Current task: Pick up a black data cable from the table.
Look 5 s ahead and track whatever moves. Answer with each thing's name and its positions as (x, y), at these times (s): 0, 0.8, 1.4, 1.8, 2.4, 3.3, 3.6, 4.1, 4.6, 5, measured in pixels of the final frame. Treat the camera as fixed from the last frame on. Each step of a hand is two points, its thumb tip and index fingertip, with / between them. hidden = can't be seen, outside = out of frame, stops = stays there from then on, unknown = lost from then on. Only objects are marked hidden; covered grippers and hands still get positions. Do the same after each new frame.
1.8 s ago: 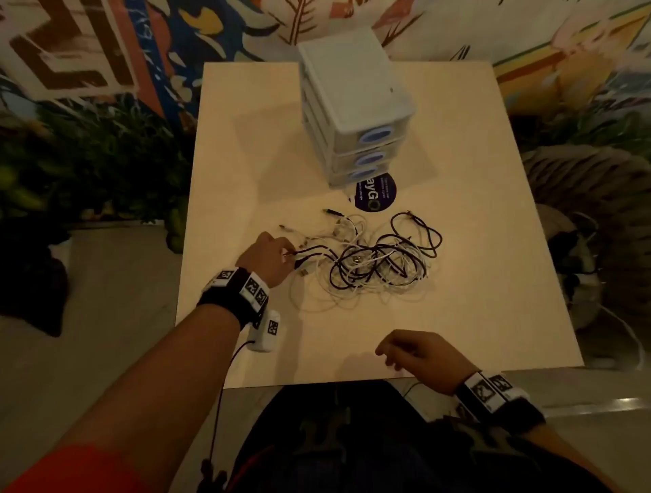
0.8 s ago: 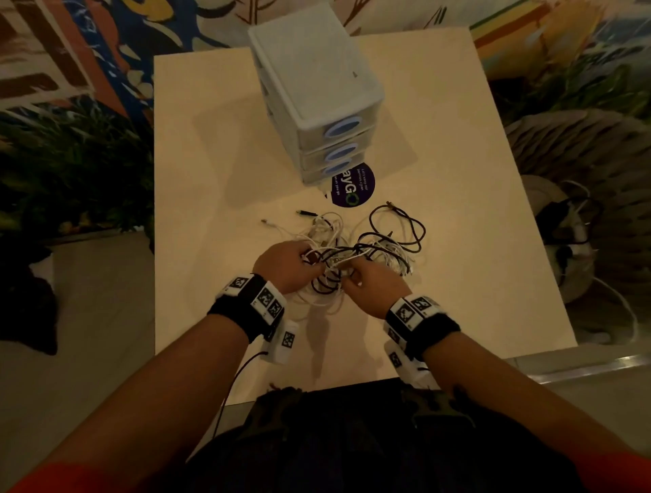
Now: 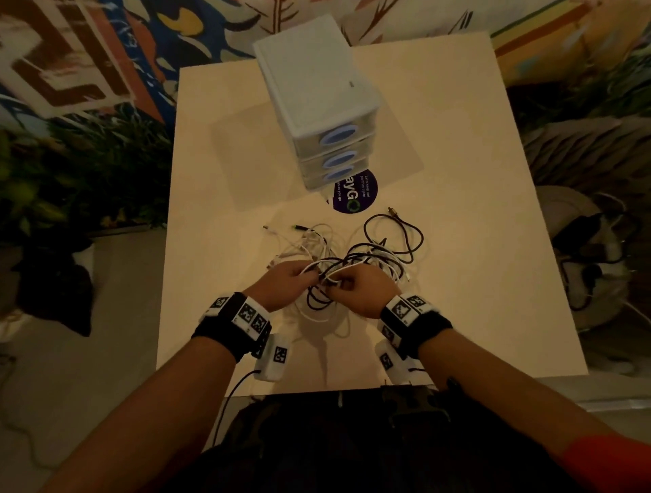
tangle of white cables: (325, 259) (330, 256) (335, 263) (333, 257) (335, 254) (333, 254) (342, 256) (335, 252) (349, 259) (344, 259)
left hand: (317, 275)/(325, 281) (336, 285)/(328, 261) (310, 269)/(301, 274) (338, 261)/(331, 288) (360, 284)/(358, 284) (365, 272)/(353, 282) (345, 268)/(348, 275) (347, 265)/(354, 277) (337, 262)/(325, 287) (341, 269)/(344, 273)
right hand: (323, 284)/(326, 289) (338, 284)/(343, 274) (384, 306)/(387, 304) (370, 304)/(364, 291) (351, 307)/(346, 298) (369, 261)/(361, 252) (387, 253)/(385, 247) (355, 274)/(359, 266) (386, 247)/(387, 248) (361, 254)/(367, 254)

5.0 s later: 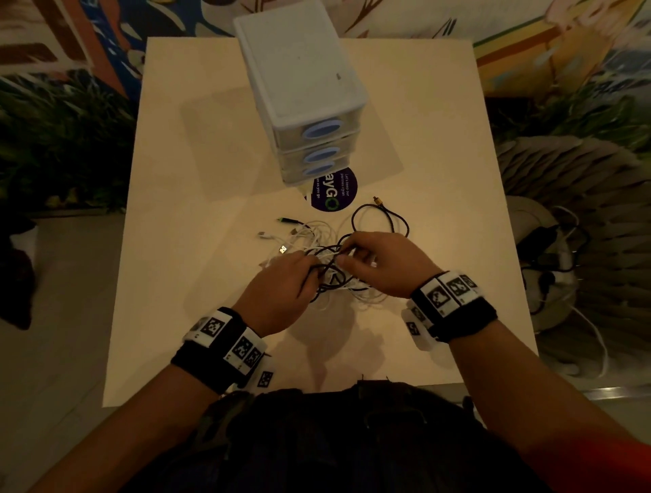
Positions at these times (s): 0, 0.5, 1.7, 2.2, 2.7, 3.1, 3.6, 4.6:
black data cable: (334, 256) (334, 254) (339, 260) (365, 242) (341, 258) (350, 248) (348, 244) (353, 236)
tangle of white cables: (320, 259) (338, 262) (335, 268) (342, 254) (331, 263) (330, 256) (328, 252) (338, 247)
left hand: (318, 270)/(320, 274) (328, 276)/(313, 230) (305, 230)/(320, 229) (377, 280)/(392, 270) (379, 339)/(376, 336) (345, 293)/(348, 289) (335, 273)/(333, 262) (334, 261)/(335, 262)
right hand: (339, 256)/(345, 256) (368, 222)/(367, 243) (381, 270)/(391, 264) (388, 266)/(385, 262) (383, 261)/(378, 276) (389, 262)/(380, 265) (376, 242)/(369, 245) (375, 241)/(365, 239)

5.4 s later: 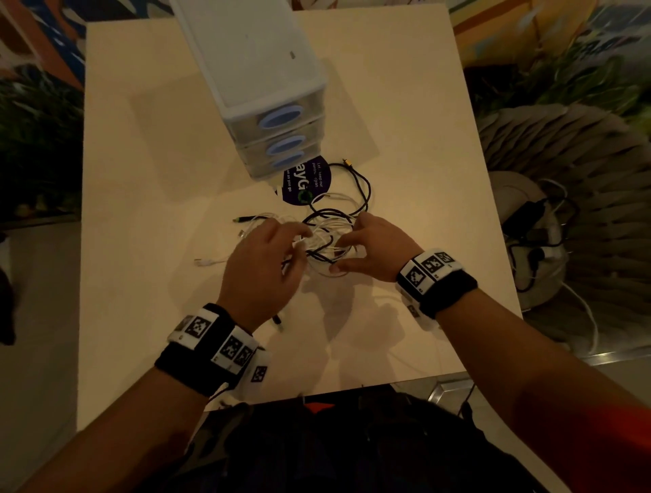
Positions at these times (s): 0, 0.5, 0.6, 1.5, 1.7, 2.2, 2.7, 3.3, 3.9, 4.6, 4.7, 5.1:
black data cable: (328, 222) (329, 222) (330, 223) (333, 222) (332, 227) (325, 228) (325, 228) (332, 244) (329, 244) (327, 239) stops
tangle of white cables: (315, 240) (326, 242) (328, 239) (329, 239) (324, 241) (318, 242) (314, 248) (294, 250) (312, 248) (311, 250) (312, 250) (302, 239)
left hand: (301, 243)/(308, 231) (321, 253)/(320, 247) (315, 251)/(314, 245) (330, 252)/(328, 252) (314, 235)/(314, 240) (341, 263)/(325, 263) (307, 234)/(302, 252) (349, 288)/(329, 253) (312, 251)/(321, 253) (302, 232)/(312, 242) (298, 237)/(306, 251) (333, 272)/(316, 280)
right hand: (332, 268)/(336, 250) (338, 259)/(337, 244) (341, 253)/(339, 239) (344, 229)/(341, 231) (352, 223)/(340, 223) (336, 250)/(333, 238) (334, 240)/(329, 228) (332, 220)/(337, 232) (341, 237)/(327, 229) (331, 245)/(326, 236) (337, 238)/(332, 231) (337, 225)/(335, 222)

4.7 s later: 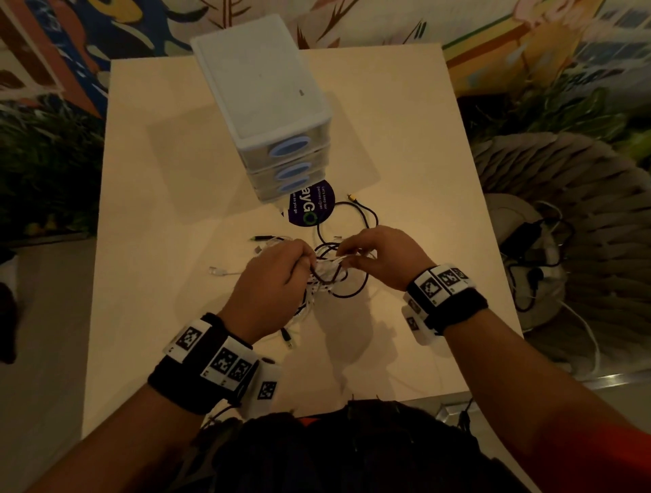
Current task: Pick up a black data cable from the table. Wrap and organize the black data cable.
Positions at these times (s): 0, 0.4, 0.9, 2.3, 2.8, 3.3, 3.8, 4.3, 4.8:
black data cable: (331, 262) (331, 259) (332, 255) (325, 257) (326, 258) (292, 248) (297, 244) (291, 264) (299, 272)
tangle of white cables: (320, 269) (311, 260) (326, 261) (310, 261) (323, 266) (308, 275) (308, 275) (298, 272) (306, 275)
left hand: (306, 257)/(312, 271) (338, 291)/(321, 298) (308, 240)/(293, 272) (322, 284)/(320, 291) (300, 248)/(297, 267) (258, 206)/(274, 223) (279, 225)/(266, 203) (231, 210)/(257, 219) (223, 226)/(219, 224)
right hand: (341, 258)/(336, 251) (341, 246)/(339, 242) (350, 245)/(350, 239) (347, 237)/(350, 234) (362, 248)/(356, 216) (268, 312)/(262, 273) (285, 268)/(286, 270) (304, 282)/(300, 281) (339, 261)/(332, 256)

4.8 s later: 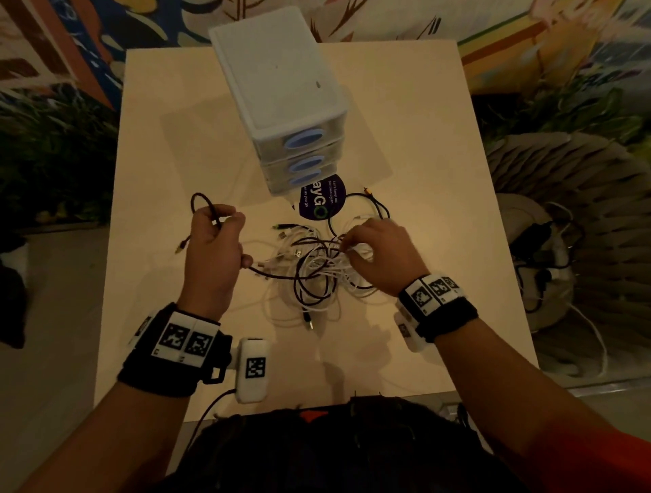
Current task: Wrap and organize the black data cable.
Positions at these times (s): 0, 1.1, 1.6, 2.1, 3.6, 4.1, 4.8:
black data cable: (310, 264) (314, 273) (320, 263) (314, 267) (315, 261) (313, 250) (324, 240)
tangle of white cables: (323, 264) (319, 274) (315, 272) (315, 267) (324, 262) (312, 251) (323, 237)
left hand: (237, 216)/(234, 213) (277, 258)/(268, 271) (346, 290)/(291, 271) (288, 263)/(269, 264) (318, 285)/(321, 283) (308, 272)/(314, 268) (318, 252)/(321, 246)
right hand: (350, 255)/(343, 250) (323, 284)/(344, 279) (342, 264)/(337, 246) (325, 307)/(317, 292) (352, 236)/(350, 228) (336, 234)/(333, 234) (344, 226)/(341, 243)

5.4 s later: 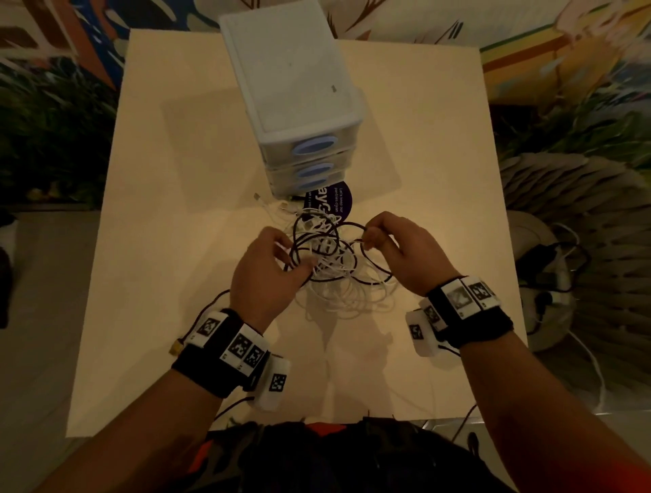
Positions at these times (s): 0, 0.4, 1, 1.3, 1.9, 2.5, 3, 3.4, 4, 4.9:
black data cable: (328, 247) (345, 244) (337, 256) (348, 265) (346, 257) (346, 264) (344, 257) (346, 272) (336, 281) (333, 278)
tangle of white cables: (328, 259) (335, 261) (331, 264) (326, 272) (333, 278) (333, 278) (334, 278) (334, 279) (336, 279) (317, 276)
left hand: (315, 255)/(292, 246) (332, 242)/(337, 228) (321, 246)/(319, 240) (322, 238)/(328, 230) (329, 262)/(331, 246) (329, 274)/(320, 251) (315, 290)/(312, 255) (316, 274)/(320, 262) (317, 278)/(318, 270) (305, 263)/(284, 296)
right hand: (373, 227)/(367, 237) (369, 254)/(358, 254) (357, 238)/(348, 259) (369, 273)/(357, 292) (331, 247)/(326, 246) (342, 249)/(334, 249) (368, 238)/(359, 238) (364, 283)/(357, 270) (358, 241)/(359, 254) (342, 259)/(351, 271)

